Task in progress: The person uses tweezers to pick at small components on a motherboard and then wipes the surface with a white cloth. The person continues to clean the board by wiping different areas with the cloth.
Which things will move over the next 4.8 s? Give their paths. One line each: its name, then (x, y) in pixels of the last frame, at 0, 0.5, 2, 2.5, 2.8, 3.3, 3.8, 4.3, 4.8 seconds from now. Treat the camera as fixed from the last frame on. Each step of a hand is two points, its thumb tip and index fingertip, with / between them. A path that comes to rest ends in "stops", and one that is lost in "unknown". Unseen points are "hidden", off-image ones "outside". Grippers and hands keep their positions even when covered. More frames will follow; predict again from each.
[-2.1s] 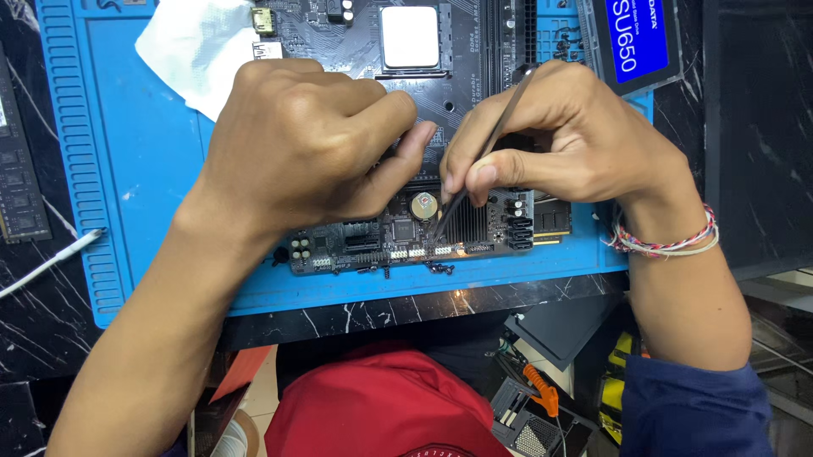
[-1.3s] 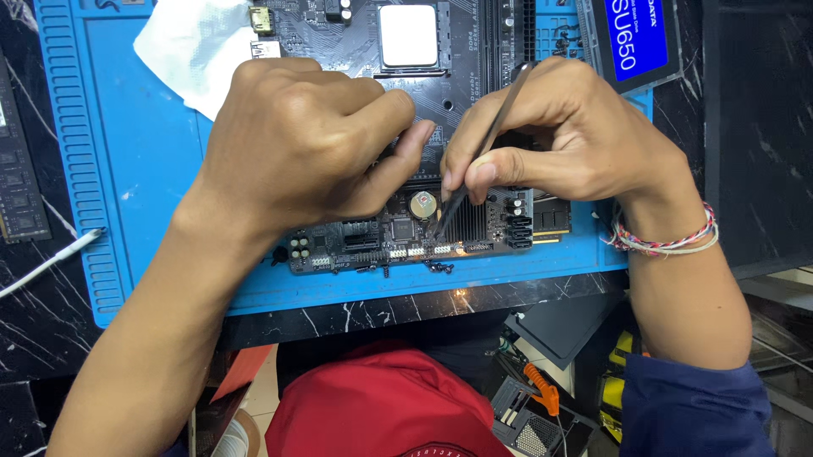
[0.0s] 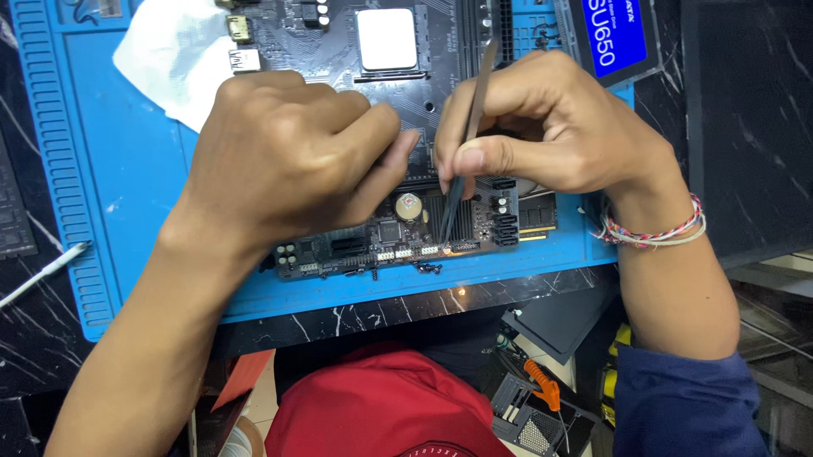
metal tweezers: (469, 140) (547, 123) (533, 89) stops
left hand: (408, 122)/(346, 157) (442, 162)/(383, 188) (436, 200)/(463, 169) (429, 190)/(458, 168) (429, 190)/(451, 170) (426, 188)/(450, 177) (430, 190)/(470, 175) (421, 185)/(462, 174) (432, 184)/(455, 181)
right hand: (452, 164)/(448, 175) (524, 154)/(507, 155) (526, 51)/(509, 93) stops

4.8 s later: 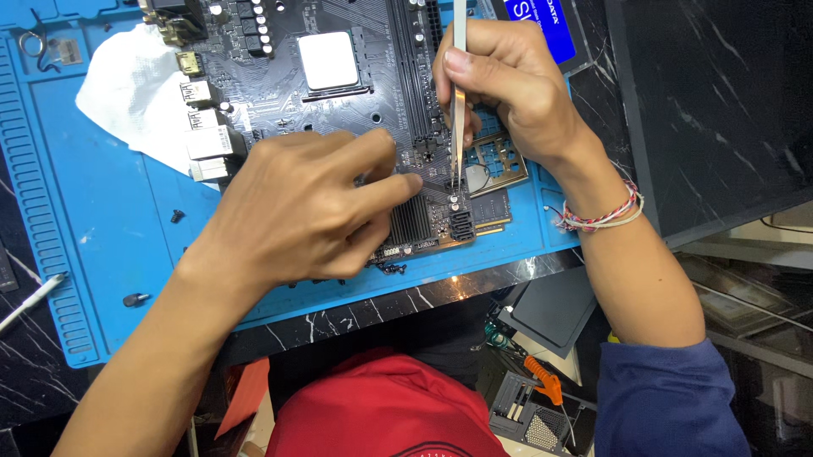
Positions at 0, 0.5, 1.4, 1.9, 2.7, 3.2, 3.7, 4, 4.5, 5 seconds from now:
metal tweezers: (459, 91) (458, 91) (458, 92) (467, 96) (448, 97) (449, 98) (482, 61) (480, 51) (480, 59) (474, 69)
left hand: (380, 189)/(400, 185) (380, 198)/(415, 179) (344, 176)/(385, 168) (349, 163)/(359, 189) (367, 175)/(382, 197) (366, 177)/(391, 192) (367, 187)/(389, 192) (377, 169)/(415, 151) (384, 172)/(419, 141) (399, 155)/(411, 131)
right hand: (445, 59)/(443, 97) (445, 59)/(441, 98) (443, 62)/(441, 98) (457, 59)/(453, 95) (432, 89)/(436, 114) (434, 85)/(433, 112) (497, 1)/(473, 43) outside/(470, 40) outside/(472, 49) (453, 37)/(465, 83)

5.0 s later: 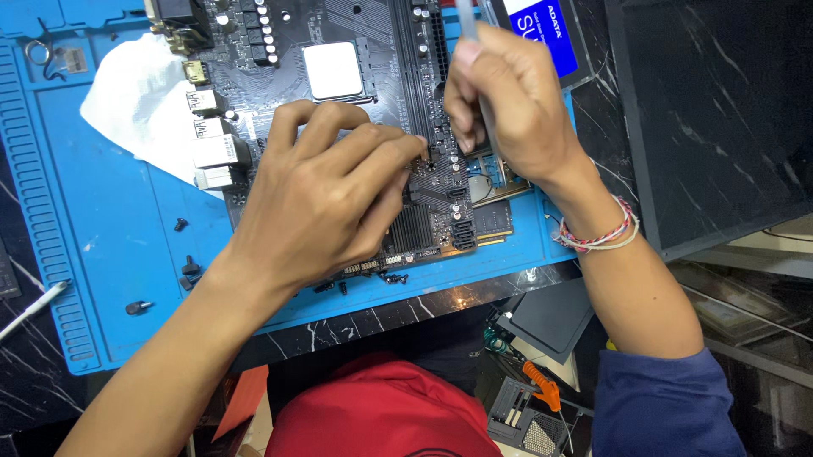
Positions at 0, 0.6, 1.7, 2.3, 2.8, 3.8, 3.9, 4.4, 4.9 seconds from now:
metal tweezers: (480, 83) (476, 132) (448, 118) outside outside outside outside (387, 74) (351, 95)
left hand: (405, 166)/(417, 143) (422, 151)/(410, 148) (417, 152)/(406, 148) (377, 26)/outside (354, 20)/outside (353, 29)/outside (355, 41)/outside (277, 99)/(289, 96) (238, 68)/(283, 96)
right hand: (460, 51)/(471, 96) (430, 153)/(469, 139) (425, 126)/(444, 136) (420, 1)/outside (411, 4)/outside outside outside outside/(372, 43) (338, 127)/(318, 85)

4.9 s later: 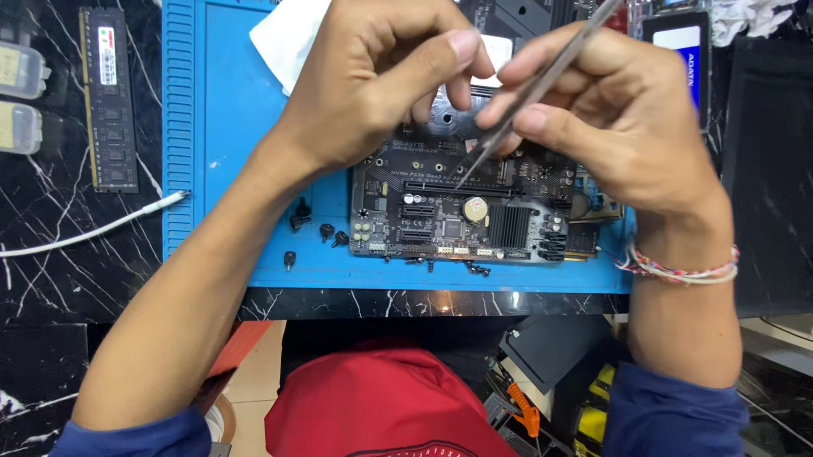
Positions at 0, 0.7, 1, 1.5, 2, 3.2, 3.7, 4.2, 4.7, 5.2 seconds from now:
metal tweezers: (536, 91) (522, 175) (528, 158) (521, 162) (511, 173) (518, 168) (521, 170) (575, 156) (589, 180) (576, 174)
left hand: (473, 42)/(484, 76) (484, 121)/(450, 130) (474, 129)/(426, 137) (398, 137)/(412, 153) (425, 241)/(419, 231) (393, 247)/(404, 251) (414, 242)/(404, 250) (467, 259)/(451, 257) (470, 248)/(459, 250) (470, 251)/(457, 251)
right hand: (514, 117)/(502, 74) (495, 210)/(496, 197) (502, 198)/(498, 188) (498, 197)/(494, 180) (492, 199)/(489, 192) (487, 201)/(487, 200) (490, 203)/(490, 204) (556, 177)/(552, 161) (561, 213)/(553, 206) (557, 203)/(549, 202)

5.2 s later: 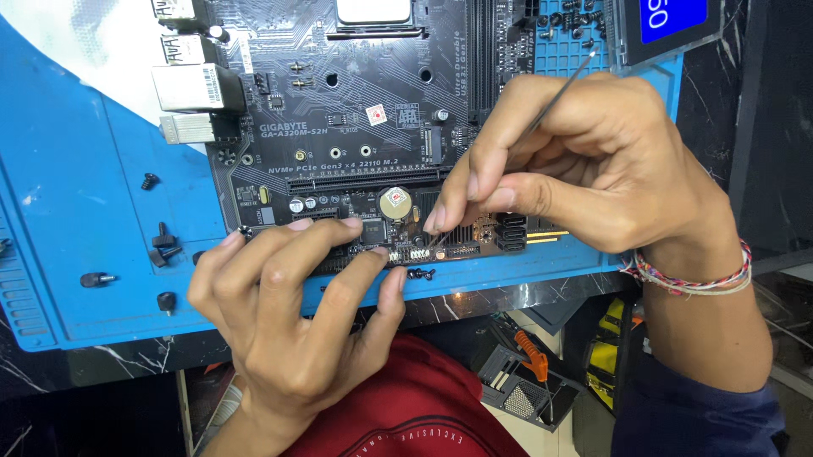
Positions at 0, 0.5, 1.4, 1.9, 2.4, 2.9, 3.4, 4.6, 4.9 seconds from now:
metal tweezers: (513, 147) (510, 145) (572, 114) (553, 138) (559, 140) (557, 145) stops
left hand: (394, 262)/(380, 262) (396, 261)/(381, 262) (437, 267)/(418, 264) (442, 253)/(433, 257) stops
right hand: (488, 196)/(482, 190) (473, 192)/(483, 188) (537, 171)/(535, 156) (533, 181)/(521, 202) (539, 180)/(521, 207) (526, 190)/(522, 205) (526, 191)/(522, 207) (524, 196)/(517, 208) (524, 198)/(517, 212)

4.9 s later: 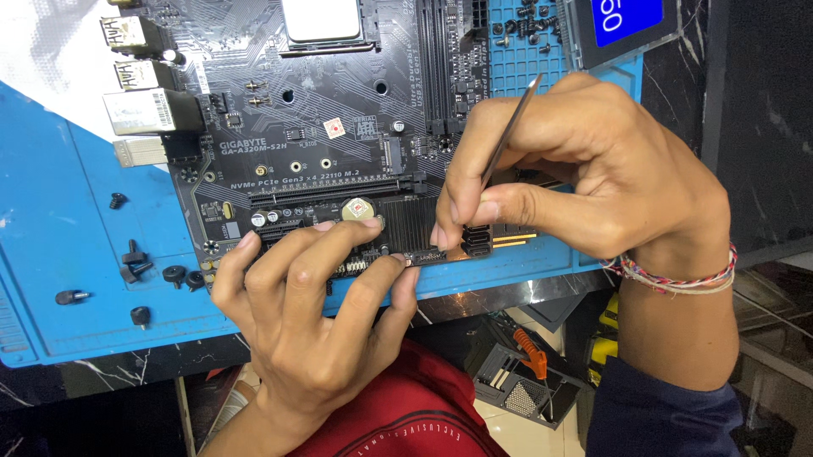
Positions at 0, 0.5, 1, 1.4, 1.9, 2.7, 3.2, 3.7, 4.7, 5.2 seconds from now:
metal tweezers: (494, 159) (490, 168) (498, 148) (496, 153) (493, 159) (491, 169) (491, 174) (487, 187) (485, 197) (485, 198)
left hand: (408, 260)/(396, 265) (407, 259)/(396, 264) (437, 261)/(414, 195) (435, 258)/(408, 200) (434, 257)/(408, 199) (433, 262)/(405, 205) (434, 271)/(407, 211) (444, 286)/(409, 216) (436, 280)/(409, 222) (435, 280)/(408, 223)
right hand: (464, 206)/(463, 220) (462, 210)/(463, 222) (472, 203)/(478, 203) (472, 207)/(466, 208) (466, 209)/(459, 213) (460, 218)/(458, 221) (462, 226)/(461, 222) (464, 236)/(460, 227) (464, 246)/(457, 233) (463, 245)/(459, 235)

